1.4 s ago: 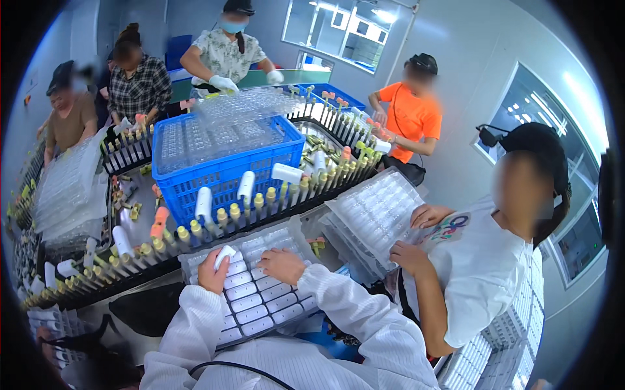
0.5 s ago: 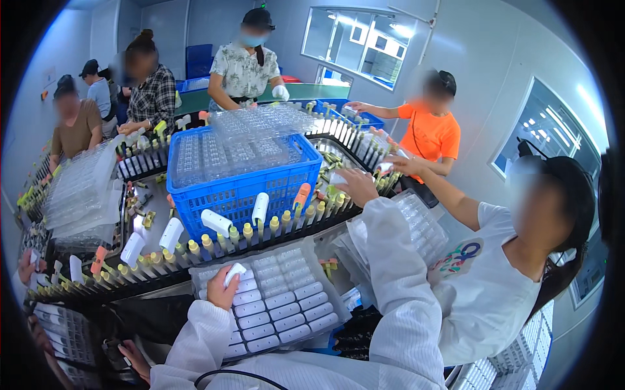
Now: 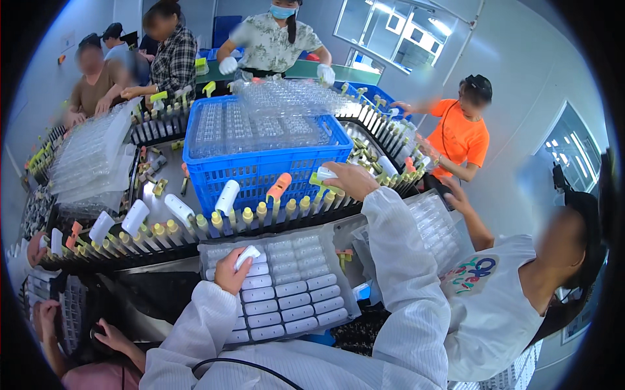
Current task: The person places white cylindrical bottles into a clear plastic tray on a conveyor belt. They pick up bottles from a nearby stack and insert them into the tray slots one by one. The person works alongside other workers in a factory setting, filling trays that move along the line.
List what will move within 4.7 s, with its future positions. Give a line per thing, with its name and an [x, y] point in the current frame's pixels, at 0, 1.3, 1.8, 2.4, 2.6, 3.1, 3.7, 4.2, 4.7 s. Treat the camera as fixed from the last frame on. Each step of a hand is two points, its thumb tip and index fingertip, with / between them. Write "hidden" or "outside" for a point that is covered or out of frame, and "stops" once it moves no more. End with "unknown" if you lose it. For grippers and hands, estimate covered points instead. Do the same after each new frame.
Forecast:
white plastic shell: [248, 256] [249, 252] [263, 243] [281, 231] [274, 227] [304, 176] [238, 190] [178, 211] [178, 211]
white plastic shell: [327, 174] [45, 305] [45, 305] [45, 305] [45, 305] [45, 305] hidden hidden hidden
white plastic shell: hidden hidden [338, 310] [425, 227] [414, 193] [428, 260] [394, 178] [322, 202] [110, 242]
left hand: [249, 260]/[247, 249] [252, 257]/[250, 247] [265, 249]/[264, 238] [283, 235]/[282, 231] [281, 234]/[278, 227] [306, 183]/[294, 177] [239, 200]/[228, 184] [251, 257]/[257, 248] [251, 260]/[249, 251]
right hand: [325, 183]/[327, 168] [284, 267]/[283, 253] [320, 286]/[320, 278] [375, 190]/[381, 184] [382, 172]/[385, 169] [385, 216]/[388, 207] [372, 170]/[385, 160] [317, 191]/[331, 169] [289, 295]/[284, 285]

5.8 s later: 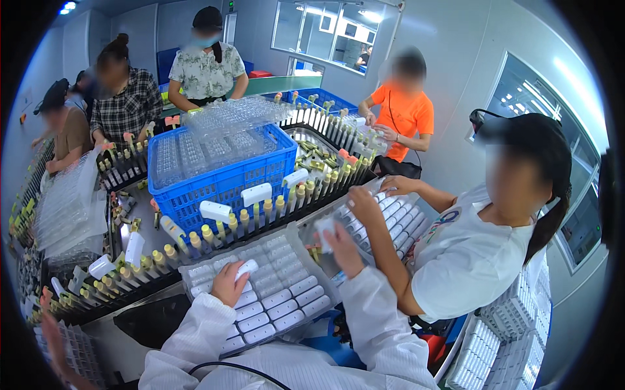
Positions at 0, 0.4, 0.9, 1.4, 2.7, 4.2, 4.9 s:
white plastic shell: [247, 269] [243, 265] [240, 266] [242, 266] [253, 246] [213, 204] [151, 240]
white plastic shell: [325, 234] [367, 149] [327, 157] [290, 173] [222, 207] stops
white plastic shell: hidden hidden hidden hidden [300, 276] [318, 189] [235, 202]
left hand: [247, 274]/[243, 263] [241, 271]/[238, 262] [239, 272]/[235, 265] [242, 272]/[238, 264] [254, 251]/[252, 246] [228, 222]/[220, 195] [233, 283]/[231, 275]
right hand: [326, 230]/[324, 224] [361, 152]/[370, 147] [321, 160]/[333, 156] [287, 180]/[297, 169] [312, 280]/[307, 271] [315, 194]/[322, 187] [234, 221]/[242, 188]

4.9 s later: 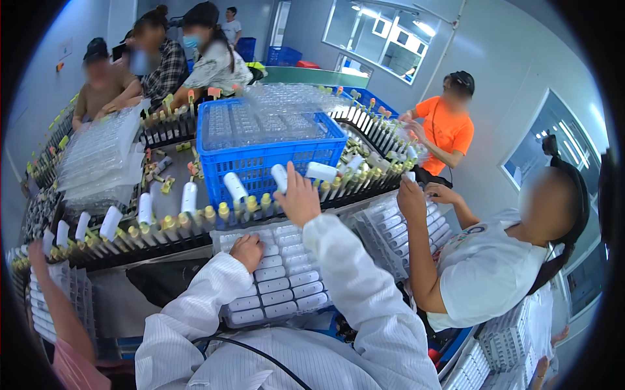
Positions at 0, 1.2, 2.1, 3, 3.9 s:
white plastic shell: [280, 178] [203, 196] [203, 196] [203, 196] hidden
white plastic shell: hidden [281, 162] [208, 192] [128, 217] [128, 217]
white plastic shell: hidden [354, 254] [376, 215] [356, 142] [171, 184]
left hand: [261, 257]/[260, 248] [284, 165]/[279, 169] [213, 195]/[203, 187] [271, 259]/[268, 252] [237, 267]/[236, 260]
right hand: [278, 195]/[293, 166] [332, 264]/[329, 257] [337, 234]/[331, 227] [344, 152]/[356, 151] [267, 223]/[273, 196]

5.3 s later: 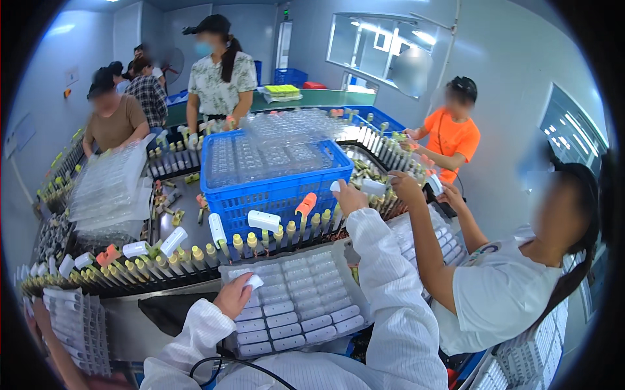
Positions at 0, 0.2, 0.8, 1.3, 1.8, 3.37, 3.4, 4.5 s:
white plastic shell: [254, 283] [248, 280] [257, 271] [310, 245] [303, 200] [159, 244] stops
white plastic shell: [336, 186] [321, 192] [77, 259] [77, 259] [77, 259] [77, 259] [77, 259] hidden
white plastic shell: hidden hidden hidden [342, 313] [345, 301] [290, 211] stops
white plastic shell: hidden hidden hidden hidden hidden [274, 316] [274, 316] [361, 266]
left hand: [249, 288]/[249, 273] [247, 287]/[244, 275] [259, 278]/[259, 268] [314, 248]/[313, 244] [309, 202]/[297, 200] [247, 305]/[249, 295] [246, 305]/[249, 296] [290, 264]/[292, 256]
right hand: [334, 192]/[342, 181] [320, 199]/[328, 185] [337, 307]/[334, 298] [347, 317]/[343, 307] [352, 307]/[351, 297] [283, 294]/[278, 277] [281, 306]/[276, 291] [353, 249]/[347, 248]

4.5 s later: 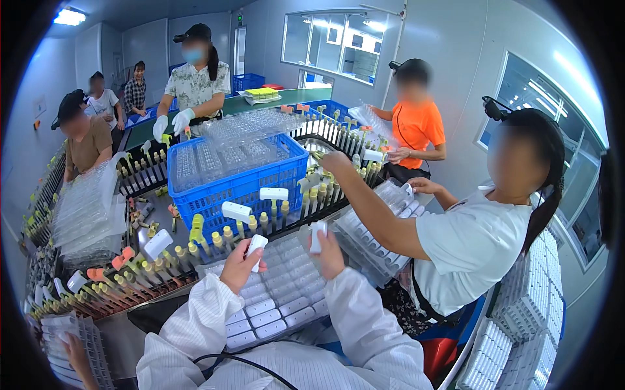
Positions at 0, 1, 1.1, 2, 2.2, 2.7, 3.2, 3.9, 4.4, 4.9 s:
white plastic shell: [256, 250] [220, 274] [215, 273] [235, 257] [228, 262] [224, 271] [209, 268] [251, 234] [255, 192] [218, 214]
white plastic shell: [317, 236] [208, 209] [171, 225] [171, 225] [171, 225] [171, 225] [171, 225] hidden hidden hidden
white plastic shell: hidden hidden hidden [262, 281] [303, 236] [276, 187] [239, 209] stops
white plastic shell: hidden hidden hidden hidden hidden hidden hidden hidden [265, 289] [292, 234]
left hand: [258, 250]/[259, 243] [220, 273]/[222, 269] [217, 271]/[219, 266] [238, 255]/[241, 252] [229, 260]/[232, 257] [226, 270]/[227, 265] [210, 266]/[211, 261] [254, 233]/[257, 227] [260, 196]/[250, 192] [221, 217]/[211, 212]
right hand: [318, 231]/[312, 231] [227, 217]/[231, 193] [230, 230]/[233, 203] [272, 282]/[271, 276] [308, 235]/[302, 234] [275, 191]/[286, 186] [234, 267]/[232, 250] [228, 311]/[226, 304] [266, 299]/[268, 281] [292, 235]/[293, 230]

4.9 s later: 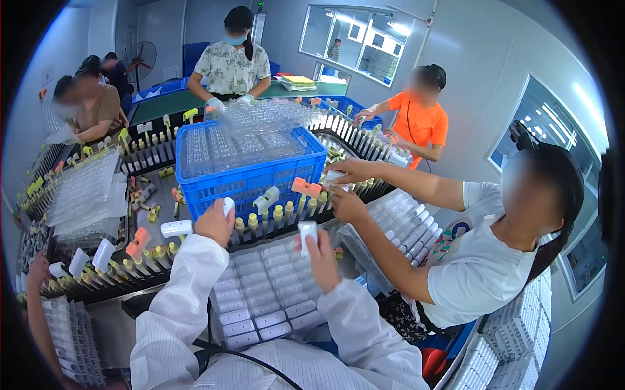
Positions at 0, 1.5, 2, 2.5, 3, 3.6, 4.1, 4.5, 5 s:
white plastic shell: [228, 207] [94, 256] [94, 256] hidden hidden hidden hidden hidden hidden
white plastic shell: [309, 237] [167, 230] [167, 230] [167, 230] [167, 230] hidden hidden hidden hidden
white plastic shell: hidden [233, 307] [189, 228] [163, 224] [50, 272] [50, 272] [50, 272] [50, 272] hidden
white plastic shell: hidden hidden [303, 309] [315, 254] [325, 188] [325, 198] [372, 169] [308, 176] [272, 195]
white plastic shell: hidden [270, 319] [270, 319] [270, 319] [270, 319] [274, 315] [271, 303] [226, 279] [216, 205]
left hand: [231, 210]/[220, 203] [241, 305]/[240, 295] [195, 214]/[201, 213] [167, 224]/[159, 224] [146, 249]/[130, 230] [274, 326]/[272, 315] [266, 310]/[264, 296] [224, 278]/[230, 270] [222, 209]/[213, 202]
right hand: [306, 237]/[306, 231] [312, 321]/[307, 309] [313, 325]/[306, 311] [318, 270]/[322, 252] [319, 195]/[325, 188] [329, 195]/[323, 191] [362, 171]/[369, 170] [308, 182]/[319, 175] [297, 230]/[310, 205]

